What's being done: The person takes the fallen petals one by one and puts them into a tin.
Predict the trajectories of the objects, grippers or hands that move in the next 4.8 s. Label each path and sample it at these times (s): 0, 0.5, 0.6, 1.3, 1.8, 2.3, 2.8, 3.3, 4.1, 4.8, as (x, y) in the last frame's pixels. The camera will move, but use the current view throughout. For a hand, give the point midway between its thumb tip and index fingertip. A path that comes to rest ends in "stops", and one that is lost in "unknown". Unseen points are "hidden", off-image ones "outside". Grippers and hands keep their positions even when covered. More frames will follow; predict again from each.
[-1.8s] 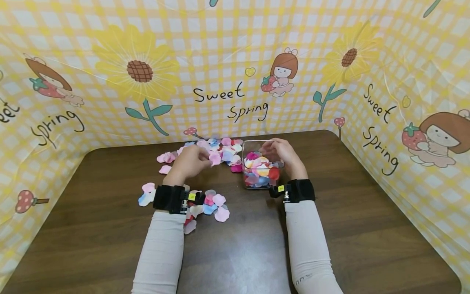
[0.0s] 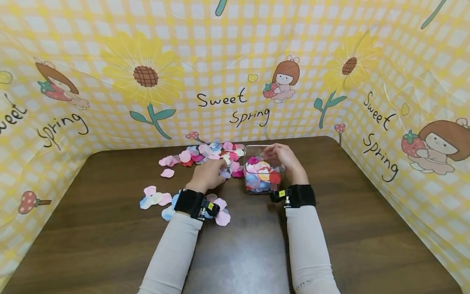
left hand: (219, 174) (216, 179) (216, 178) (219, 171) (230, 150) (225, 150) (206, 175) (203, 171) (246, 157) (213, 177)

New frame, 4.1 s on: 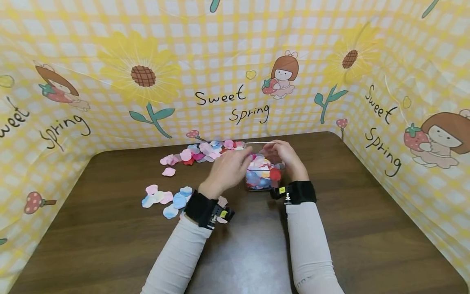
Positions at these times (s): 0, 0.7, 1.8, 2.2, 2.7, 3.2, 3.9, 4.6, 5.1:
magenta petal: (219, 177) (219, 176) (221, 172) (240, 162) (272, 166) stops
translucent grayish-white petal: (215, 185) (215, 185) (215, 185) (215, 185) (215, 185) (215, 185) (211, 169) (251, 151) hidden
left hand: (245, 154) (213, 175) (212, 168) (230, 158) (235, 154) (204, 183) (200, 169) (238, 150) (225, 151)

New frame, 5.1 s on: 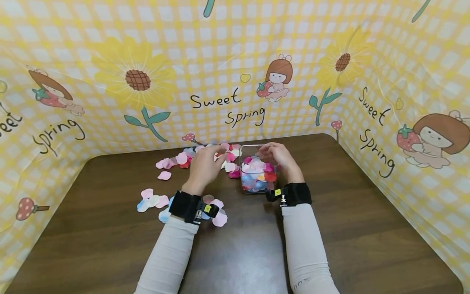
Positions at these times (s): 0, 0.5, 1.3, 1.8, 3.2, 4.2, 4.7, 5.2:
light pink petal: hidden hidden (219, 173) (219, 173) (221, 173) (240, 151) hidden hidden
left hand: (221, 153) (225, 175) (206, 178) (205, 181) (213, 166) (232, 152) (225, 154) (225, 175)

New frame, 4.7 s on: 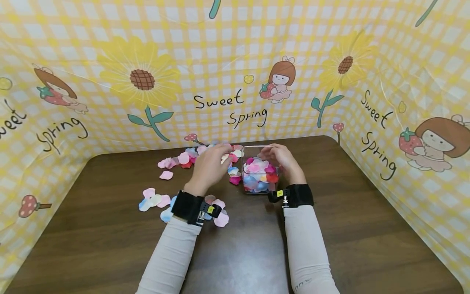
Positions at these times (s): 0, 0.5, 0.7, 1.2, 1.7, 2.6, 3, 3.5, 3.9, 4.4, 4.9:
blue and white petal: (233, 171) (236, 173) (236, 171) (235, 172) (232, 172) (232, 172) (230, 175) (219, 174) (241, 148) hidden hidden
magenta petal: (235, 180) (235, 180) (235, 180) (235, 180) (235, 180) (235, 180) (230, 183) (223, 186) stops
left hand: (227, 154) (227, 175) (225, 176) (225, 176) (214, 154) (227, 164) (224, 178) (213, 172) (234, 148) (232, 153) (218, 183)

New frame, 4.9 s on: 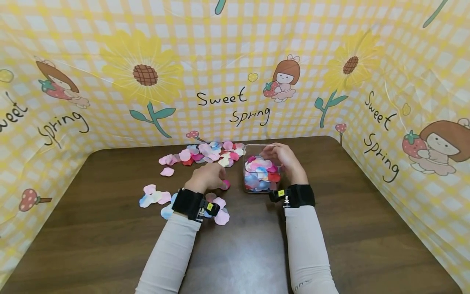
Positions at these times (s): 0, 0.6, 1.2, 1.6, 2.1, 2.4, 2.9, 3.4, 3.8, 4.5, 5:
magenta petal: (225, 185) (224, 183) (239, 150) (269, 170) stops
light pink petal: (167, 171) (167, 171) (167, 171) (167, 171) (167, 171) (167, 171) (169, 172) (181, 160) (231, 149) (253, 160) hidden
left hand: (219, 181) (218, 182) (236, 152) (247, 154) (192, 145) (163, 153) (160, 174) (170, 161) (218, 150) (226, 149) (183, 161)

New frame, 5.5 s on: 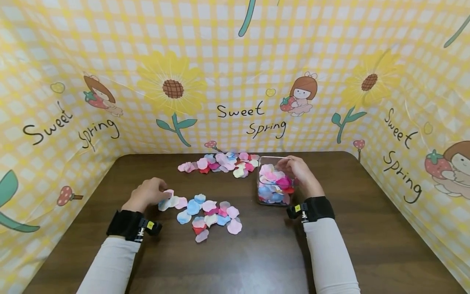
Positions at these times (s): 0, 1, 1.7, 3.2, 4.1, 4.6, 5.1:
light pink petal: (168, 194) (226, 161) hidden hidden hidden hidden hidden
blue and white petal: (164, 205) (164, 205) (164, 205) (222, 168) hidden hidden hidden
light pink petal: (181, 203) (181, 203) (181, 203) (181, 203) (181, 203) (181, 203) (194, 198)
left hand: (163, 191) (220, 169) (238, 166) (219, 171) (198, 178) (190, 193) (185, 193)

